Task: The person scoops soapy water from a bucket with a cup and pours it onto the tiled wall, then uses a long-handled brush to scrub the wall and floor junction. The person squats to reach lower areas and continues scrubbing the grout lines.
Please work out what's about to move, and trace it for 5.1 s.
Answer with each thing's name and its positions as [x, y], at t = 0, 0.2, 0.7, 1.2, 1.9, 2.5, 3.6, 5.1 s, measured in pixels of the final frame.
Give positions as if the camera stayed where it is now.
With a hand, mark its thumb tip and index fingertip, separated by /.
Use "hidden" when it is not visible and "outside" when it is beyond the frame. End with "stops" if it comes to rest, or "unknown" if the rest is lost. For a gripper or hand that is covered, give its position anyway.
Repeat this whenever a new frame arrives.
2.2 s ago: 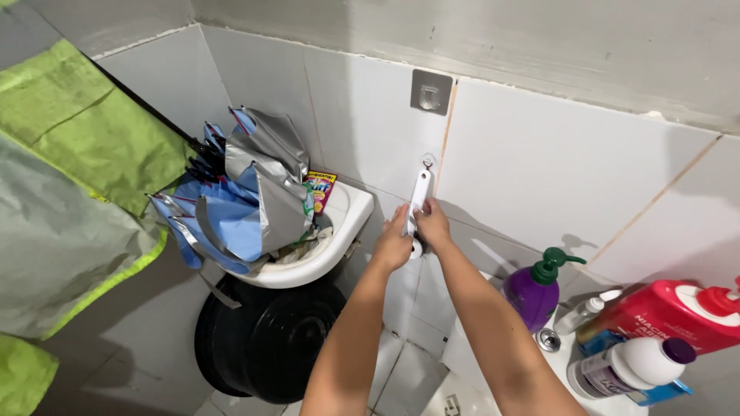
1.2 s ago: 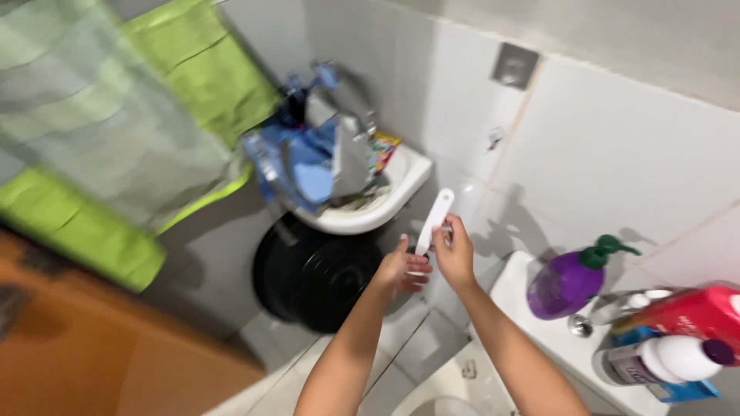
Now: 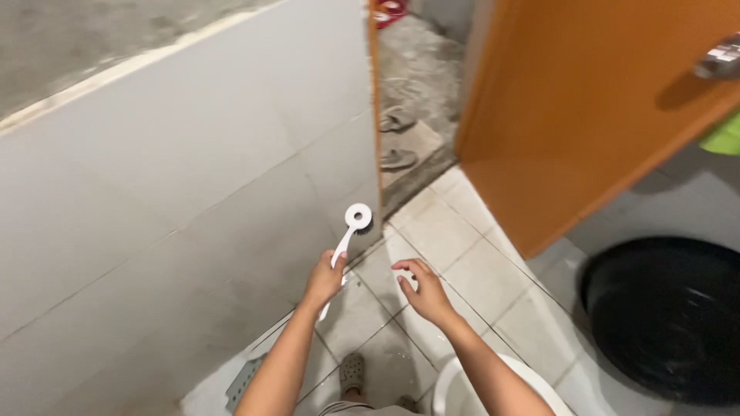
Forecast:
white long-handled scrub brush: [341, 250] [309, 231] [268, 174] [188, 250] [136, 272] [230, 154] [338, 117] [324, 104]
left hand: [345, 251]/[338, 253] [304, 249]/[298, 241] [269, 179]/[260, 185] [190, 260]/[179, 273] [139, 281]/[128, 301] [232, 159]/[222, 170] [341, 120]/[330, 126] [324, 104]/[315, 118]
right hand: [399, 278]/[395, 267] [360, 267]/[356, 256] [297, 237]/[296, 230] [281, 231]/[279, 225] [265, 236]/[261, 232] [274, 216]/[272, 215] [341, 202]/[340, 199] [346, 218]/[344, 214]

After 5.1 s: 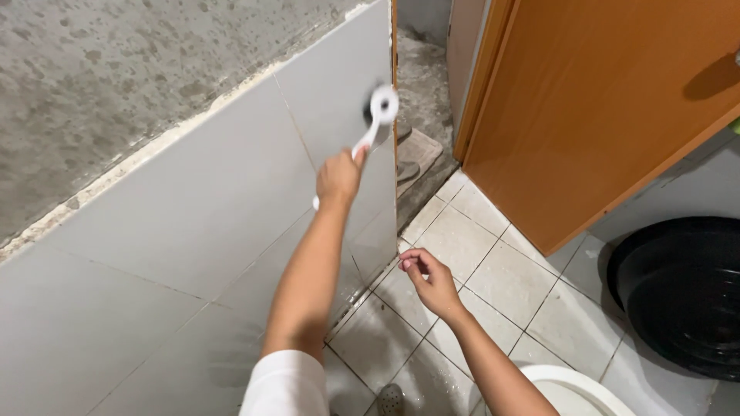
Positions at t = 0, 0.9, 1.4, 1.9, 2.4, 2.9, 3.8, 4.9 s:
white long-handled scrub brush: [363, 144] [364, 147] [339, 197] [196, 370] [232, 307] [271, 266] [217, 313] [227, 338]
left hand: [365, 146]/[352, 160] [365, 146]/[355, 160] [342, 202]/[325, 211] [196, 386]/[182, 400] [235, 317]/[220, 329] [273, 277]/[256, 293] [219, 319]/[205, 333] [231, 347]/[216, 362]
right hand: [406, 264]/[402, 260] [412, 264]/[408, 261] [384, 279]/[381, 275] [327, 316]/[324, 312] [287, 321]/[284, 316] [312, 299]/[310, 295] [298, 307]/[294, 303] [285, 324]/[283, 319]

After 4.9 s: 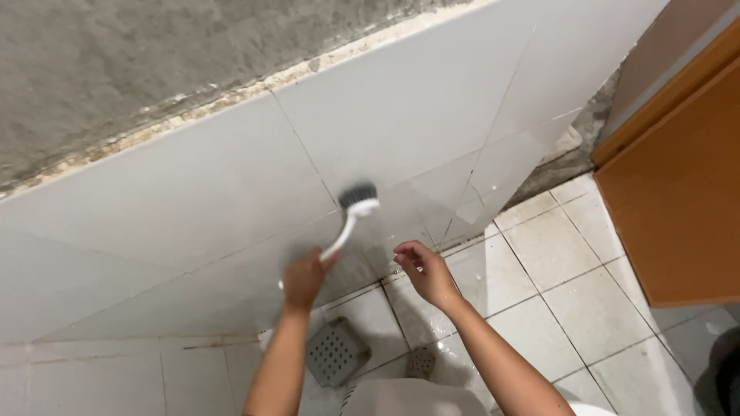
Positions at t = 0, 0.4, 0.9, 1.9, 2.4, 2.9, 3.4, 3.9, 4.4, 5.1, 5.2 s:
white long-handled scrub brush: [335, 244] [297, 237] [339, 264] [359, 259] [460, 209] [333, 278] [452, 210] [422, 239] [485, 229] [434, 230] [457, 214]
left hand: [338, 254]/[319, 260] [304, 250]/[284, 260] [340, 272]/[322, 277] [361, 265]/[347, 268] [464, 218]/[445, 220] [341, 282]/[324, 294] [456, 218]/[434, 223] [423, 258]/[408, 258] [458, 258]/[463, 247] [358, 260]/[352, 252] [363, 256]/[356, 248]
right hand: [400, 257]/[397, 251] [387, 268]/[385, 262] [407, 270]/[405, 264] [458, 249]/[455, 245] [480, 248]/[475, 244] [446, 254]/[443, 250] [456, 249]/[451, 248] [448, 256]/[433, 257] [478, 232]/[473, 235] [436, 226]/[418, 241] [461, 214]/[439, 226]

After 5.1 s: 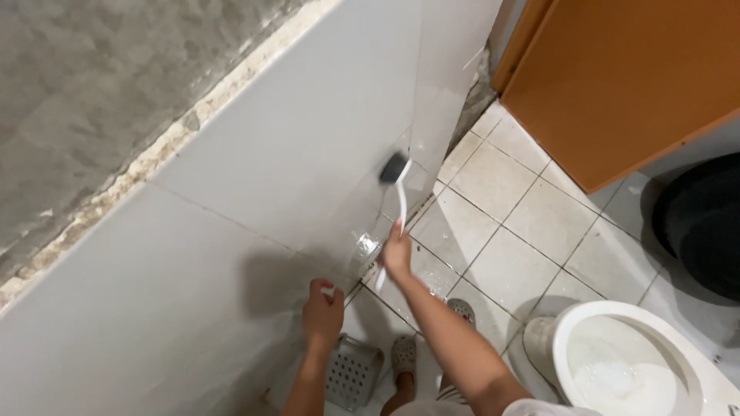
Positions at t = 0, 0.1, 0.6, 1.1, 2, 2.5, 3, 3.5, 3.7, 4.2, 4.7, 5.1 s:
white long-handled scrub brush: [399, 222] [414, 197] [409, 204] [394, 231] [441, 165] [474, 122] [369, 248] [270, 358] [313, 298] [360, 241] [346, 267] [364, 284]
left hand: [340, 289]/[330, 285] [343, 284]/[332, 279] [354, 277]/[341, 263] [352, 276]/[338, 263] [383, 255]/[369, 241] [389, 244]/[375, 232] [357, 296]/[345, 273] [273, 380]/[254, 383] [310, 318]/[297, 320] [358, 254]/[345, 256] [344, 286]/[329, 287] [363, 302]/[347, 310]
right hand: [400, 218]/[388, 240] [418, 196]/[401, 216] [409, 207]/[398, 218] [396, 231]/[382, 243] [441, 165]/[424, 186] [479, 119]/[457, 141] [362, 255]/[352, 273] [328, 292]/[331, 291] [358, 286]/[357, 286] [423, 275]/[419, 277] [412, 297]/[408, 299] [427, 318]/[424, 319]

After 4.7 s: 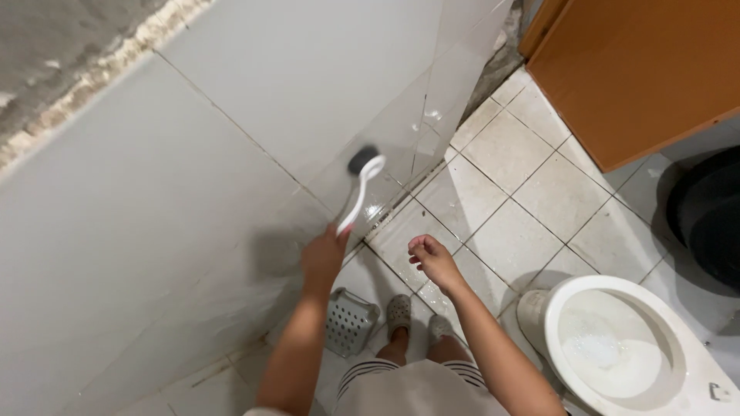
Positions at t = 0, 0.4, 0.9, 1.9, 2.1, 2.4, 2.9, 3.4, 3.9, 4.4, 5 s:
white long-handled scrub brush: [353, 211] [369, 228] [365, 282] [353, 303] [348, 303] [349, 295] [369, 286] [383, 277] [393, 249] [387, 243] [399, 244]
small gray perforated plastic stool: [348, 322] [348, 322] [348, 322] [348, 322] [348, 322] [346, 326] [361, 334] [376, 333] [376, 333] hidden hidden
left hand: [349, 229]/[334, 230] [366, 245]/[350, 252] [365, 297]/[350, 309] [342, 321]/[339, 314] [337, 317]/[335, 314] [339, 307]/[338, 304] [356, 296]/[356, 292] [376, 288]/[374, 286] [386, 260]/[383, 259] [382, 252]/[380, 249] [394, 253]/[392, 252]
right hand: [415, 246]/[411, 249] [427, 269]/[424, 270] [423, 295]/[420, 297] [387, 308]/[389, 309] [375, 311]/[376, 310] [352, 313]/[354, 306] [374, 330]/[363, 312] [390, 297]/[384, 288] [390, 264]/[388, 258] [384, 257]/[384, 252] [399, 248]/[399, 245]

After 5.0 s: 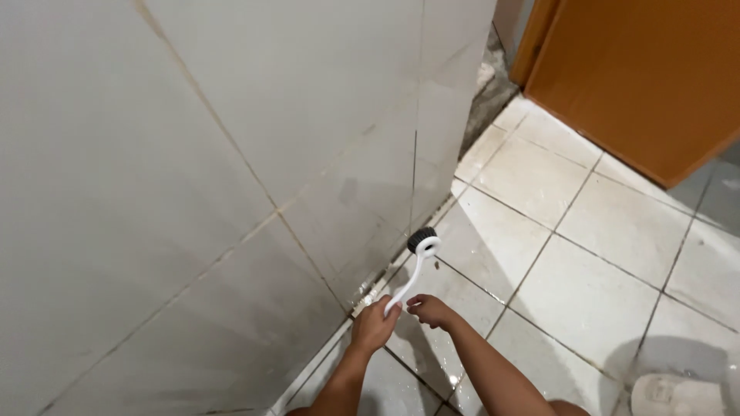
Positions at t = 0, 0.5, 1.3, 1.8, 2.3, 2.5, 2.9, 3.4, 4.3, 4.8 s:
white long-handled scrub brush: [406, 287] [389, 266] [220, 85] [91, 70] [238, 188] [176, 59] [283, 170] [315, 238] [357, 124] [388, 17]
left hand: [399, 304]/[395, 305] [376, 289]/[373, 293] [229, 141]/[206, 158] [107, 134]/[79, 162] [236, 223]/[200, 222] [203, 131]/[172, 143] [285, 196]/[254, 198] [315, 255]/[294, 262] [343, 224]/[337, 220] [340, 209]/[338, 213]
right hand: [407, 308]/[406, 305] [404, 256]/[401, 251] [330, 172]/[322, 144] [335, 192]/[324, 173] [322, 199]/[318, 182] [335, 181]/[329, 164] [350, 180]/[352, 164] [344, 206]/[341, 196] [370, 120]/[349, 150] [407, 30]/[383, 83]

